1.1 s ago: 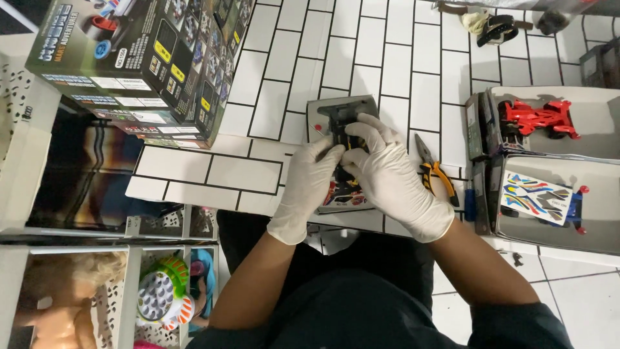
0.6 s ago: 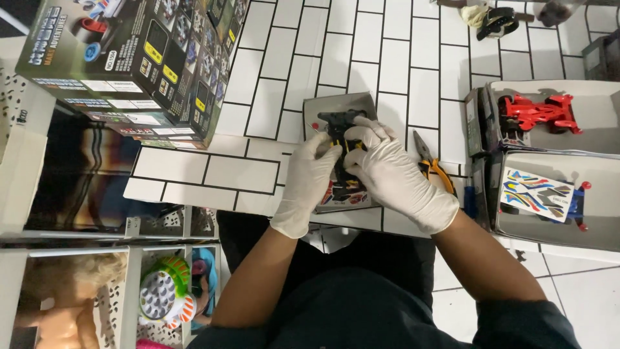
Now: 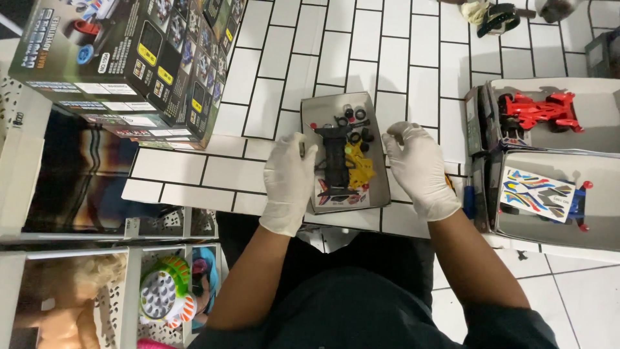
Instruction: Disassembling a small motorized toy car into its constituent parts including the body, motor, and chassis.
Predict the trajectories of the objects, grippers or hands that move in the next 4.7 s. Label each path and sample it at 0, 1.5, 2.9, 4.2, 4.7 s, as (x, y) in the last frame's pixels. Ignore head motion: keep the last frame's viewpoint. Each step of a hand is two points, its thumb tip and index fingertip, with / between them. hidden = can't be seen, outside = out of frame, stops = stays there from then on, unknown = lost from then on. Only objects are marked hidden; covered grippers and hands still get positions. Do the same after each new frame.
black toy car chassis: (334, 158) (334, 158) (275, 137) hidden hidden
grey cardboard box tray with car parts: (345, 152) (356, 137) (290, 126) (319, 153) (324, 175)
printed toy car box lid: hidden (367, 195) (401, 142) (362, 119) (339, 113)
left hand: (316, 148)/(306, 140) (313, 119)/(309, 113) (263, 119)/(245, 107) (321, 121)/(326, 109) (327, 198)/(302, 162)
right hand: (384, 139)/(385, 135) (401, 122)/(405, 124) (452, 164)/(457, 157) (392, 153)/(399, 129) (378, 136)/(383, 126)

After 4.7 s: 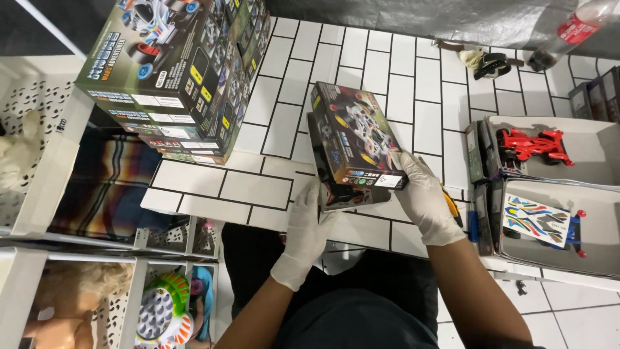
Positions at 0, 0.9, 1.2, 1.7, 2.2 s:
grey cardboard box tray with car parts: (339, 192) (355, 208) hidden hidden hidden
printed toy car box lid: (356, 136) (354, 154) (357, 157) stops
left hand: (339, 215)/(317, 180) (338, 207)/(311, 183) (336, 214)/(327, 178) (340, 214)/(329, 180) (345, 219)/(330, 182)
right hand: (391, 158)/(395, 150) (377, 176)/(388, 166) (379, 183)/(393, 170) (384, 186)/(395, 179) (385, 195)/(397, 181)

